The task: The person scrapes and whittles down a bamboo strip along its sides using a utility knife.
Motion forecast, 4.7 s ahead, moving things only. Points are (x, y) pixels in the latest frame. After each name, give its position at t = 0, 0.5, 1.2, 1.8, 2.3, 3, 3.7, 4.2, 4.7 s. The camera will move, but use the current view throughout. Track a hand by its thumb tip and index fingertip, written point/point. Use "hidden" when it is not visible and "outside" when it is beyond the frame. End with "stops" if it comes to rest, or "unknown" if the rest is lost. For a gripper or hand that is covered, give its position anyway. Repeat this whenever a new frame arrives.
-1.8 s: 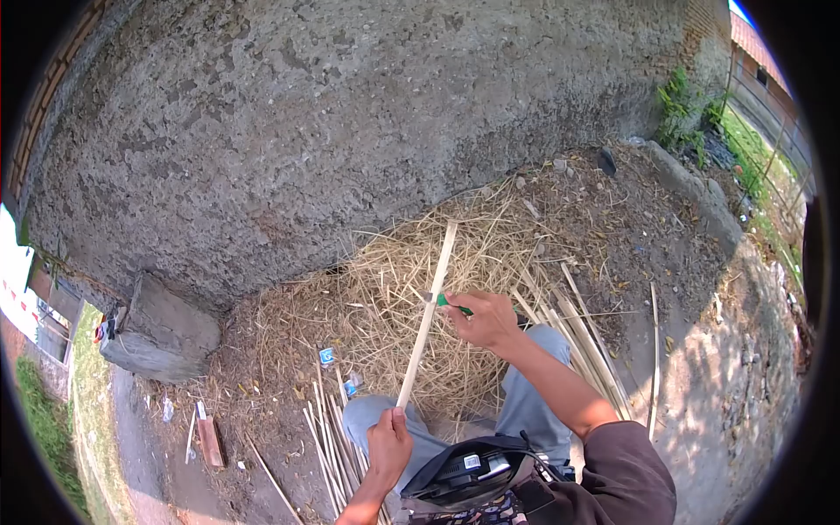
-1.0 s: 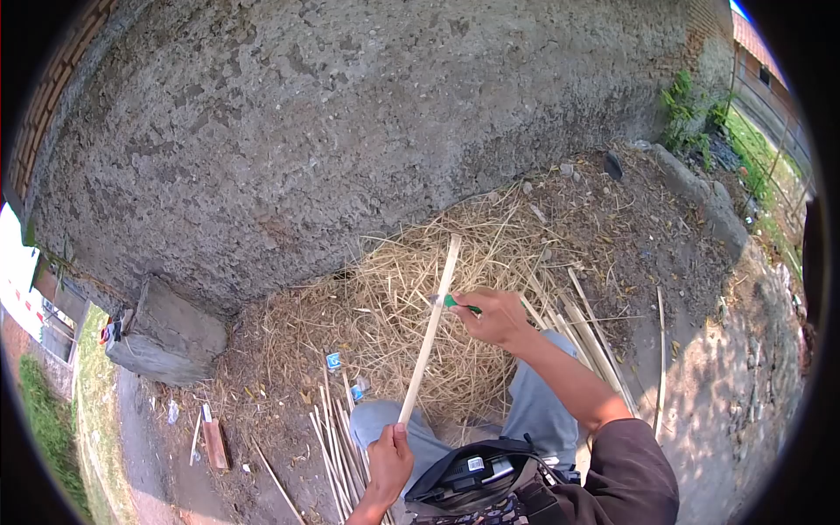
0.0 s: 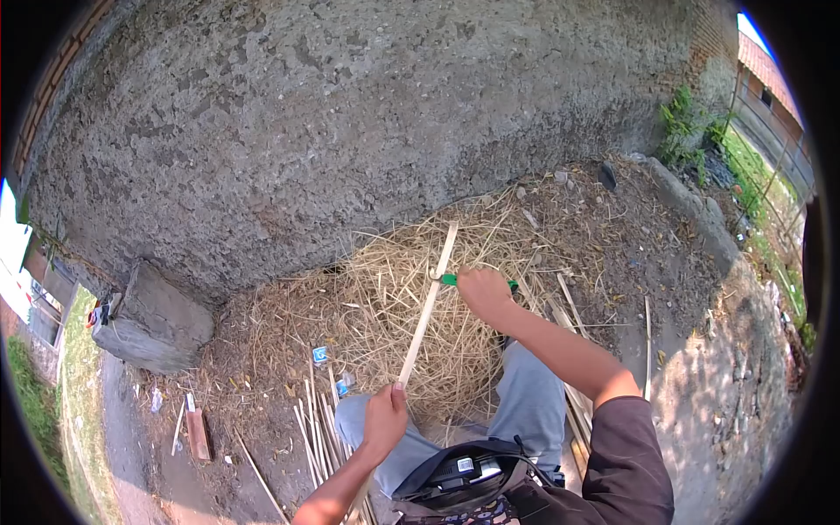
long flat bamboo strip: (416, 341) (434, 356) (410, 337) (422, 356) (412, 351) (426, 360) (410, 344) (413, 347) (416, 353)
green utility knife: (454, 280) (480, 266) (469, 276) (460, 277) (440, 303) (489, 259) (471, 287) (445, 304) (462, 267)
left hand: (399, 386)/(401, 397) (425, 370)/(428, 389) (390, 391)/(391, 403) (407, 403)/(408, 416) (402, 395)/(402, 406) (405, 411)/(405, 424) (391, 406)/(393, 416) (393, 413)/(391, 420) (392, 421)/(390, 425)
right hand: (471, 287)/(471, 280) (495, 268)/(496, 268) (479, 282)/(480, 276) (475, 277)/(477, 276) (457, 304)/(459, 303) (501, 267)/(502, 263) (476, 299)/(479, 277) (454, 316)/(456, 300) (466, 280)/(471, 267)

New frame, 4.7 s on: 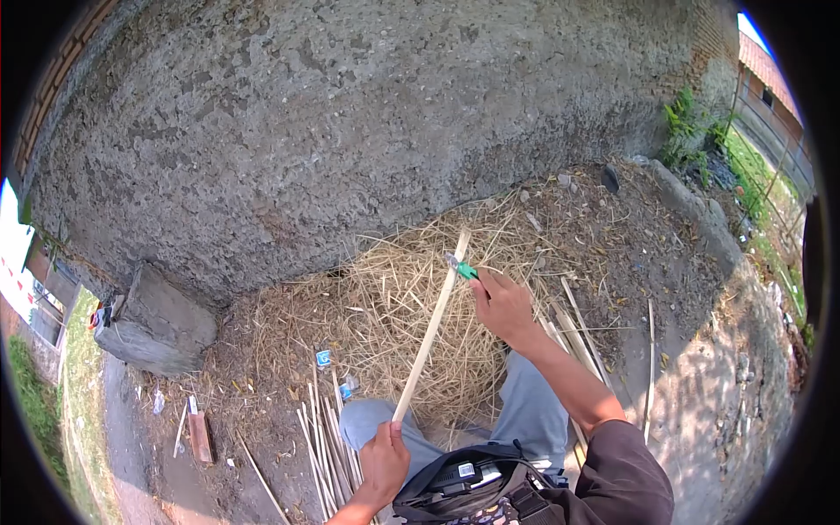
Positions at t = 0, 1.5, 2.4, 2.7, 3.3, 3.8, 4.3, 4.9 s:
long flat bamboo strip: (421, 357) (407, 354) (411, 352) (413, 360) (447, 385) (424, 364) (440, 367) (444, 365)
green utility knife: (467, 272) (437, 316) (449, 313) (448, 315) (502, 291) (488, 296) (492, 302) (497, 297)
left hand: (397, 426)/(395, 430) (390, 423)/(388, 427) (390, 422)/(390, 429) (395, 419)/(399, 428) (419, 438)/(420, 451) (395, 418)/(396, 431) (408, 413)/(411, 430) (414, 413)/(417, 429)
right hand: (472, 285)/(477, 271) (445, 325)/(450, 311) (454, 320)/(462, 310) (454, 322)/(466, 317) (514, 299)/(516, 299) (466, 308)/(476, 311) (469, 313)/(463, 303) (472, 302)/(477, 310)

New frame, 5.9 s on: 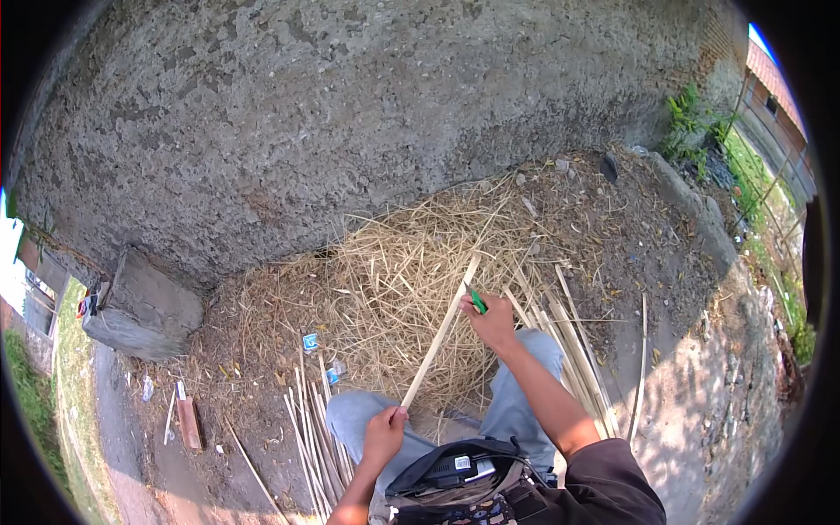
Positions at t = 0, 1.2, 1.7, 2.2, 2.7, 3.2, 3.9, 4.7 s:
long flat bamboo strip: (428, 361) (370, 335) (373, 338) (399, 323) (410, 322) (415, 320) (449, 295) (440, 303)
green utility knife: (479, 303) (516, 288) (500, 293) (500, 289) (495, 290) (512, 287) (568, 294) (568, 295)
left hand: (402, 410)/(403, 417) (354, 373)/(349, 371) (420, 325)/(417, 313) (415, 323)/(414, 313) (422, 332)/(414, 318) (431, 342)/(398, 299) (350, 328)/(350, 306) (351, 327)/(342, 308)
right hand: (462, 303)/(466, 298) (504, 278)/(495, 286) (477, 285)/(474, 293) (475, 284)/(478, 292) (475, 284)/(469, 297) (497, 274)/(491, 284) (565, 275)/(555, 282) (565, 275)/(554, 285)

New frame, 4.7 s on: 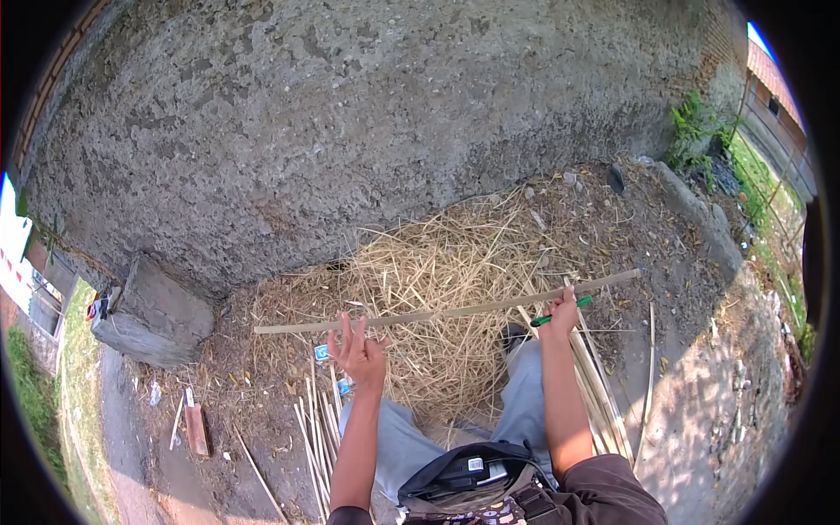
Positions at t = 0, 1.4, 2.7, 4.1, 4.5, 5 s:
long flat bamboo strip: (453, 312) (431, 345) (422, 372) (440, 380) (400, 376) (400, 349)
green utility knife: (576, 304) (498, 290) (448, 328) (510, 273) (553, 266) (455, 346)
left hand: (367, 336)/(358, 317) (416, 363)/(414, 378) (419, 403)/(414, 404) (380, 474)/(377, 472) (350, 471)/(340, 469) (374, 416)/(387, 428)
right hand: (573, 285)/(562, 295) (502, 300)/(500, 293) (462, 329)/(465, 330) (524, 274)/(524, 274) (559, 277)/(561, 277) (462, 353)/(461, 347)

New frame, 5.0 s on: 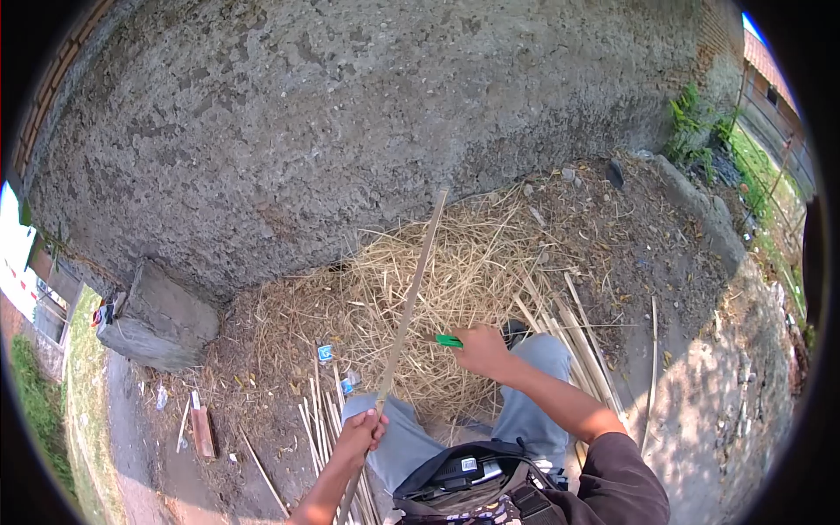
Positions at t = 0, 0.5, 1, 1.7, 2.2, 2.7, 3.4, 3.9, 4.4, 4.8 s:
long flat bamboo strip: (398, 345) (413, 344) (432, 357) (430, 378) (426, 371) (428, 384) (329, 368) (336, 351) (399, 346) (376, 344)
green utility knife: (451, 341) (431, 367) (455, 328) (496, 267) (486, 277) (505, 262) (583, 307) (582, 299) (517, 278) (531, 281)
left hand: (373, 411)/(386, 423) (401, 386)/(407, 404) (414, 402)/(412, 425) (370, 478)/(371, 492) (370, 476)/(372, 480) (370, 487)/(359, 504) (287, 459)/(283, 451) (271, 426)/(277, 427) (357, 392)/(350, 390) (375, 355)/(362, 350)
right hand: (458, 348)/(457, 342) (447, 370)/(446, 365) (469, 326)/(472, 331) (511, 273)/(512, 275) (485, 283)/(490, 283) (517, 270)/(517, 270) (565, 310)/(567, 307) (560, 295)/(557, 303) (496, 271)/(490, 269) (512, 274)/(513, 278)

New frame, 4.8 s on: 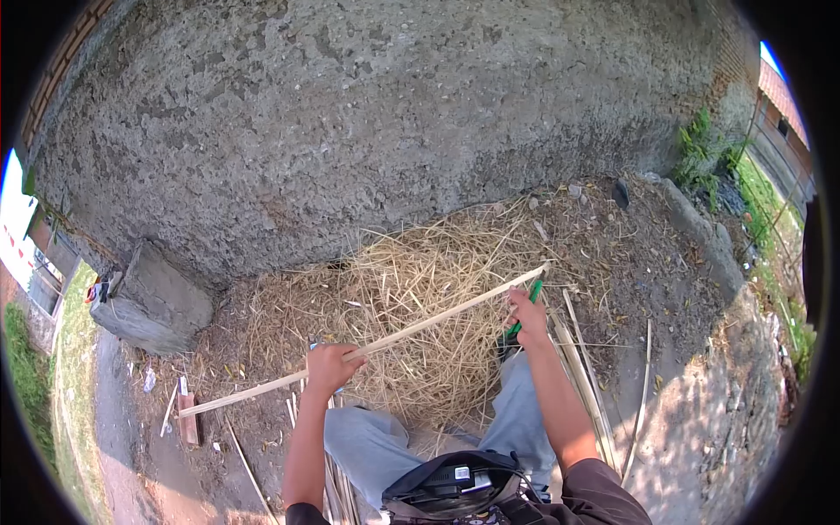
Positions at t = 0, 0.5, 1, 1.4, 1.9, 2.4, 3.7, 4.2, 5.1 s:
long flat bamboo strip: (371, 348) (422, 325) (416, 323) (419, 325) (411, 325) (410, 323) (524, 131) (443, 310) (419, 343)
green utility knife: (532, 297) (540, 293) (530, 299) (544, 302) (543, 307) (543, 310) (480, 262) (512, 300) (462, 328)
left hand: (369, 359)/(357, 353) (401, 344)/(393, 333) (401, 340)/(395, 326) (399, 338)/(393, 312) (398, 333)/(389, 314) (396, 331)/(385, 318) (411, 307)/(392, 268) (355, 366)/(356, 355) (392, 365)/(396, 382)
right hand: (513, 288)/(514, 293) (527, 284)/(521, 286) (519, 289)/(520, 290) (526, 288)/(523, 292) (529, 291)/(527, 297) (529, 293)/(527, 300) (442, 252)/(436, 248) (474, 293)/(473, 282) (460, 337)/(462, 324)

